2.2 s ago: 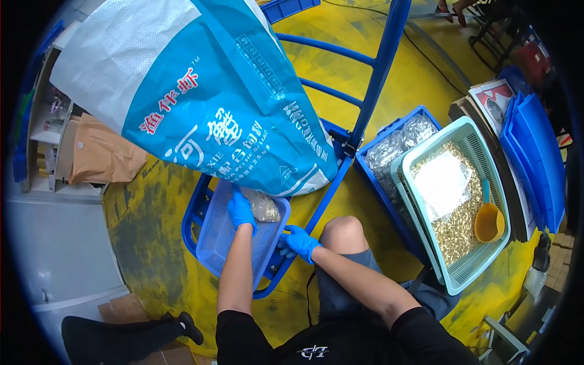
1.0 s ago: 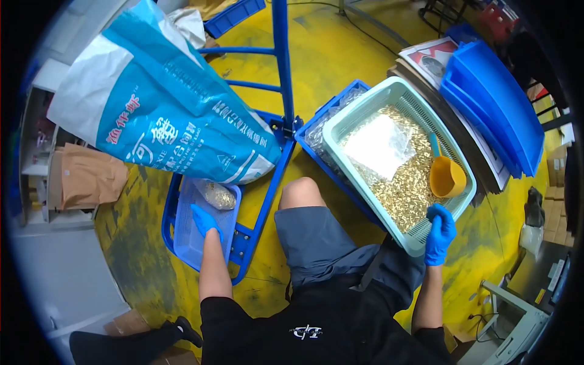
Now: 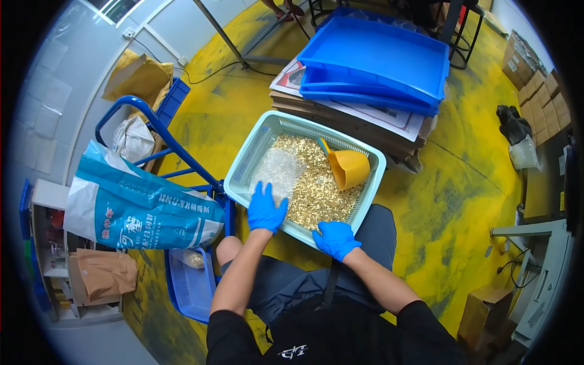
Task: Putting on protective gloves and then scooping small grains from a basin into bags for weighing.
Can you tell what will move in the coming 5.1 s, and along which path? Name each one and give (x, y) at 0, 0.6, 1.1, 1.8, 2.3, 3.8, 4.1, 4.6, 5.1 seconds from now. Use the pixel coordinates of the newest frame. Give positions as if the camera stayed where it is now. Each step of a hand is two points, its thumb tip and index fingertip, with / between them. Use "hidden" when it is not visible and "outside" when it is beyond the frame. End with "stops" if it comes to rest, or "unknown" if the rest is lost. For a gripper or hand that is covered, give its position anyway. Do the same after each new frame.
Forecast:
yellow scoop with blue handle: (349, 168) (349, 168) (349, 168) (343, 169) (346, 165) (321, 169) (339, 175) (341, 178) (337, 181)
stack of empty clear plastic bags: (277, 173) (265, 174) (267, 173) (278, 174) stops
left hand: (287, 201)/(268, 185) (267, 179)/(262, 182) (289, 186)/(299, 174) unknown
right hand: (315, 232)/(323, 233) (312, 231)/(320, 233) (319, 229)/(321, 225) (347, 163)/(366, 152) (339, 175)/(367, 157) (327, 175)/(343, 168) (348, 184)/(358, 172) (351, 188)/(360, 173) (345, 190)/(356, 178)

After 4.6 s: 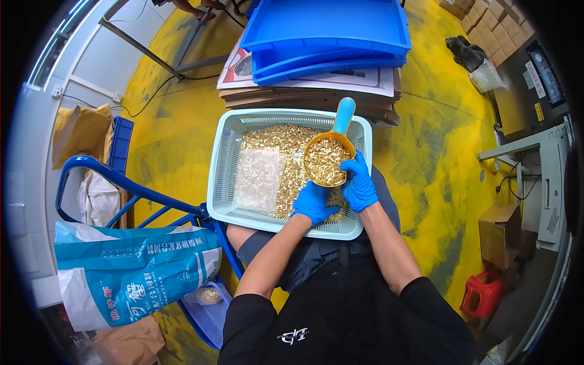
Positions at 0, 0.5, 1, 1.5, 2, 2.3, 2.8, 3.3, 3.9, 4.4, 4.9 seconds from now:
yellow scoop with blue handle: (328, 159) (324, 162) (323, 165) (323, 172) (325, 183) (326, 185) (334, 183) (333, 185) (332, 187) (316, 202) (327, 191)
single clear plastic bag: hidden hidden hidden hidden hidden (263, 169) (278, 165) (268, 162) (267, 160) (265, 182) (284, 175)
left hand: (338, 207)/(332, 181) (302, 179)/(297, 178) (312, 154)/(307, 149) (283, 174)/(272, 150) (278, 162)/(252, 151) (259, 163)/(254, 165) (287, 195)/(284, 182) (272, 196)/(270, 192) (270, 189)/(271, 179) (271, 203)/(270, 201) (301, 189)/(291, 190)
right hand: (342, 165)/(344, 146) (336, 169)/(341, 152) (330, 174)/(335, 158) (336, 179)/(337, 160) (338, 192)/(337, 170) (339, 193)/(338, 171) (349, 192)/(345, 167) (348, 192)/(343, 172) (347, 187)/(334, 173) (328, 198)/(323, 197) (340, 185)/(326, 175)

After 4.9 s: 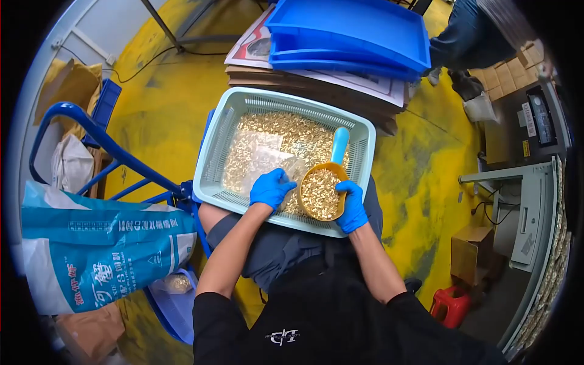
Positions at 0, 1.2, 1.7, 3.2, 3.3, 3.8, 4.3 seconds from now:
yellow scoop with blue handle: (323, 191) (324, 198) (313, 191) (313, 182) (312, 181) (315, 168) (317, 167)
single clear plastic bag: (279, 167) (282, 174) (287, 166) (279, 148) (280, 149) (277, 151) (272, 155)
left hand: (295, 184)/(283, 184) (292, 199)/(286, 195) (289, 186)/(285, 188) (291, 176)/(280, 185) (290, 177)/(278, 186) (297, 166)/(290, 180) (292, 167)/(289, 181)
right hand: (339, 186)/(324, 174) (340, 188)/(323, 176) (328, 189)/(319, 178) (327, 178)/(321, 172) (325, 175)/(321, 175) (319, 145)/(323, 156) (311, 144)/(323, 154)

